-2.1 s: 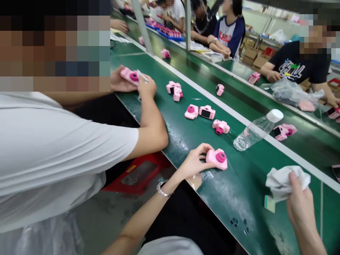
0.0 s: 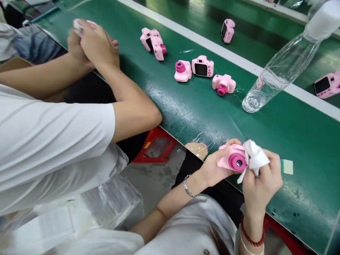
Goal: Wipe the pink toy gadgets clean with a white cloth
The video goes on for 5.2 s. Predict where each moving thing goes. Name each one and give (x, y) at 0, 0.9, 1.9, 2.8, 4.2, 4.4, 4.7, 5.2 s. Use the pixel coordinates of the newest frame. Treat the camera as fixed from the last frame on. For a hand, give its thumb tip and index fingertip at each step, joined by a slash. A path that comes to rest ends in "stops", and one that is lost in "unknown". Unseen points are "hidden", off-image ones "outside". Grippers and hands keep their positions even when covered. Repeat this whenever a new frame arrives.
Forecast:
white cloth: (255, 157) (252, 171) (278, 165) (281, 175) (271, 182) (271, 173) (258, 173) (243, 171)
pink toy camera: (234, 159) (235, 144) (239, 152) (231, 160) (237, 161) (238, 162) (234, 156) (241, 151)
left hand: (232, 146)/(238, 145) (218, 127)/(241, 130) (224, 131)/(253, 138) (235, 143)/(237, 150) (245, 176)/(249, 127) (245, 178)/(248, 129) (253, 168)/(245, 139) (249, 132)/(245, 145)
right hand: (251, 160)/(245, 156) (249, 168)/(249, 167) (280, 157)/(278, 159) (282, 162)/(276, 166) (272, 177)/(270, 177) (268, 170)/(271, 166) (244, 167)/(251, 158) (238, 179)/(232, 168)

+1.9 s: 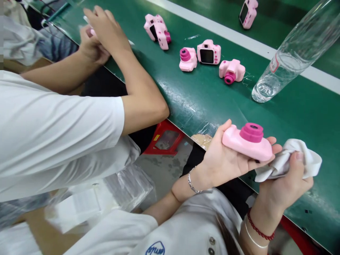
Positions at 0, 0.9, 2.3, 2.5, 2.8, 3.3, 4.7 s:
white cloth: (291, 159) (294, 170) (282, 177) (282, 168) (267, 167) (251, 164) (275, 155)
pink toy camera: (248, 142) (235, 149) (248, 150) (248, 151) (244, 145) (252, 140) (251, 147)
left hand: (231, 121)/(264, 129) (242, 134)/(244, 142) (253, 169)/(260, 117) (253, 172)/(258, 119) (262, 161)/(254, 130) (259, 122)/(254, 137) (256, 161)/(257, 134)
right hand: (295, 151)/(291, 152) (297, 155)/(288, 160) (283, 172)/(280, 172) (279, 164)/(282, 160) (252, 160)/(260, 150) (244, 172)/(238, 159) (270, 153)/(266, 137)

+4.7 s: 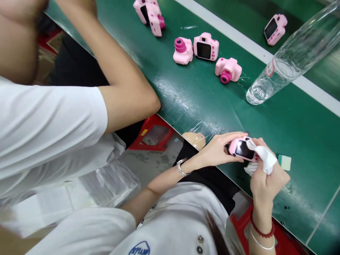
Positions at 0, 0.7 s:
white cloth: (264, 158) (248, 178)
right hand: (260, 156)/(257, 140) (250, 178)/(238, 171)

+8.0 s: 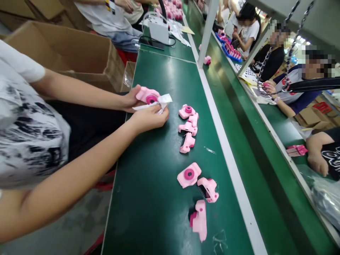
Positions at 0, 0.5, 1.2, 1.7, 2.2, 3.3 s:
pink toy camera: (199, 220) (199, 220) outside outside stops

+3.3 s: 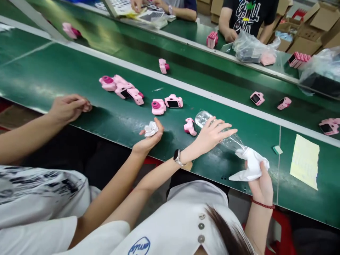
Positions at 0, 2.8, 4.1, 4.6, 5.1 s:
white cloth: (251, 164) hidden (229, 139) (234, 165) (205, 153)
pink toy camera: (190, 127) (190, 127) (202, 150) (199, 145) (205, 138)
clear plastic bottle with white cap: (220, 132) (52, 84) stops
left hand: (220, 134)/(235, 130) (188, 106)/(186, 98) (192, 134)/(212, 137) (180, 130)/(213, 131) (190, 121)/(208, 126)

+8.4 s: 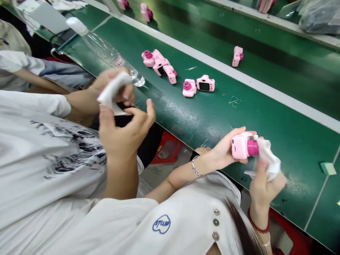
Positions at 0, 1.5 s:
white cloth: (267, 158) (278, 163)
pink toy camera: (244, 146) (261, 152)
left hand: (243, 127)/(255, 134) (263, 165)/(261, 136)
right hand: (261, 158)/(259, 150) (289, 157)/(281, 150)

